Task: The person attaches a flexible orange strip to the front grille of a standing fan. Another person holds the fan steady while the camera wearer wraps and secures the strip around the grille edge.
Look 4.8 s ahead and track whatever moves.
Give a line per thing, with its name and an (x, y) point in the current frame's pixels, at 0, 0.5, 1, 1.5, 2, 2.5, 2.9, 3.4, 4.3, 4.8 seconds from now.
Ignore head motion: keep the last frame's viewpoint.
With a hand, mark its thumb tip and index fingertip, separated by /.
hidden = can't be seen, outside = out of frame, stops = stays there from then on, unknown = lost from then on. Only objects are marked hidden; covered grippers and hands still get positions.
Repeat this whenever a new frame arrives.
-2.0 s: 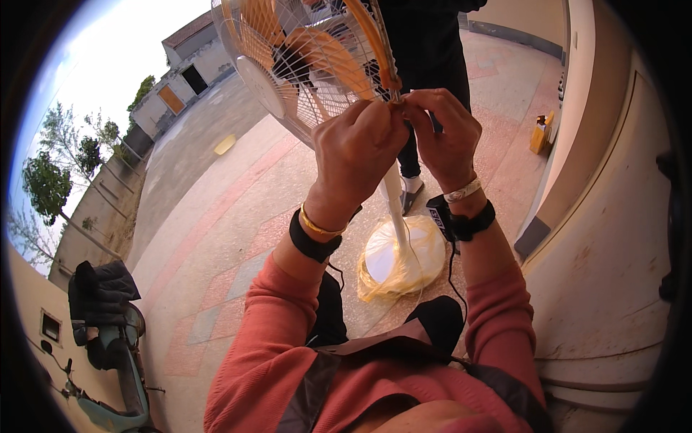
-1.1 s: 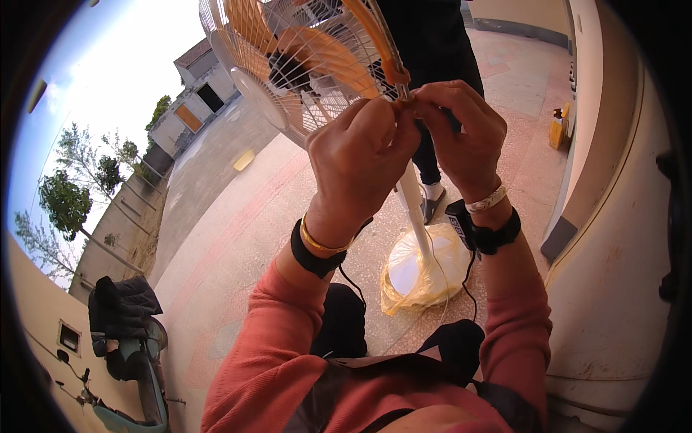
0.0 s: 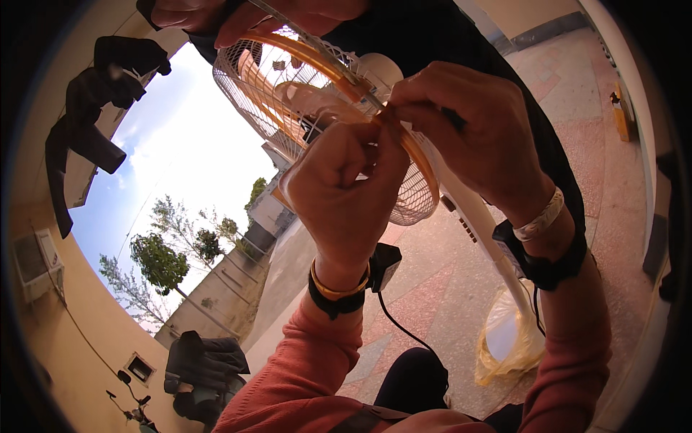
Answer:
left hand: (389, 128)/(381, 145) (387, 127)/(383, 138) (390, 131)/(383, 142) (388, 128)/(382, 141) (395, 130)/(385, 149) (387, 137)/(375, 158) (392, 134)/(373, 164) (391, 132)/(370, 168) (392, 134)/(376, 167) (393, 133)/(376, 161)
right hand: (399, 106)/(404, 101) (398, 106)/(404, 97) (399, 111)/(405, 103) (409, 116)/(403, 108) (409, 121)/(409, 112) (395, 122)/(397, 112) (401, 125)/(405, 119) stops

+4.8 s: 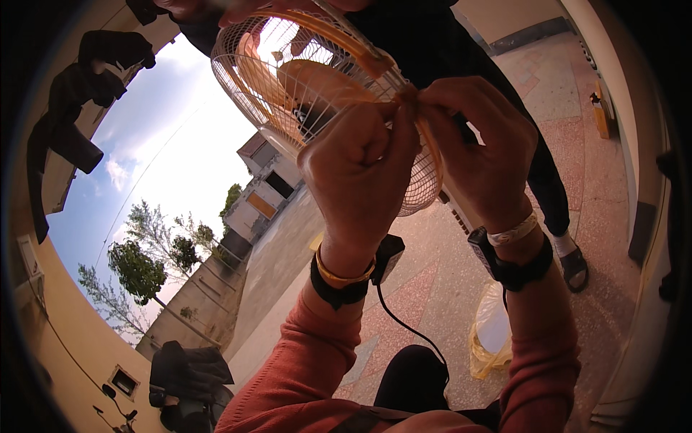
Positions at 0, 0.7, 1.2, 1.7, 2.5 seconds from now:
left hand: (408, 113)/(390, 141) (406, 114)/(389, 142) (405, 116)/(390, 142) (404, 117)/(381, 152) (404, 118)/(377, 161)

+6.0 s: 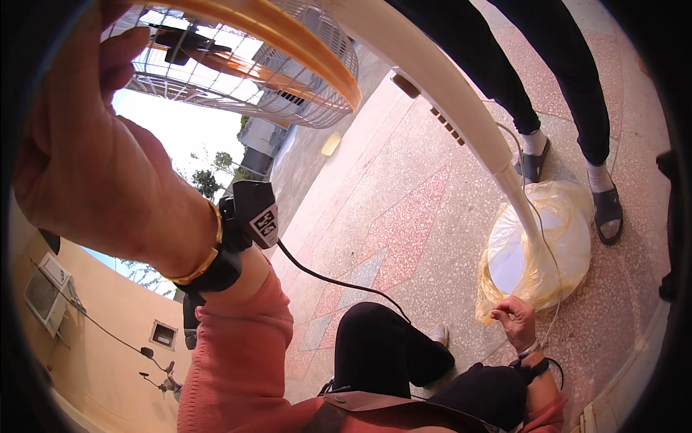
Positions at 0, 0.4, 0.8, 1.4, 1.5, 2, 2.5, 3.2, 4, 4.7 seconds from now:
small metal nut: (494, 314) hidden outside hidden hidden hidden hidden hidden hidden hidden
left hand: (96, 30)/(91, 70) outside/(146, 88) (182, 8)/(155, 101) (155, 17)/(148, 78) (148, 20)/(144, 76) (157, 38)/(135, 70) (158, 13)/(134, 98) (187, 107)/(175, 148) (446, 213)/(437, 187) (391, 107)/(413, 57)

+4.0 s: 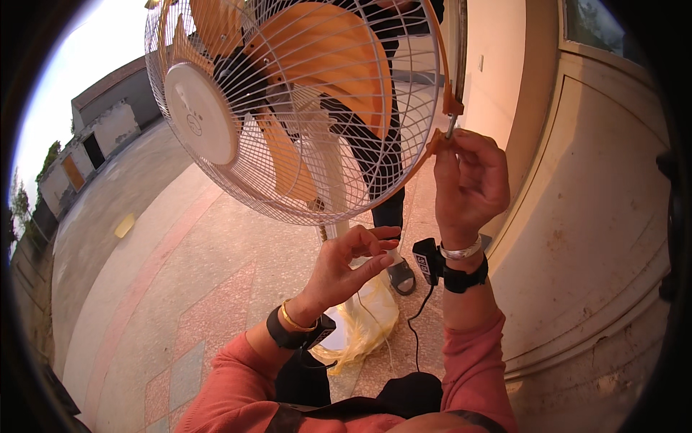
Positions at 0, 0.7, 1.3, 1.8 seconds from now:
left hand: (389, 259)/(380, 251) (362, 215)/(372, 194) (363, 216)/(375, 200) (364, 217)/(375, 201)

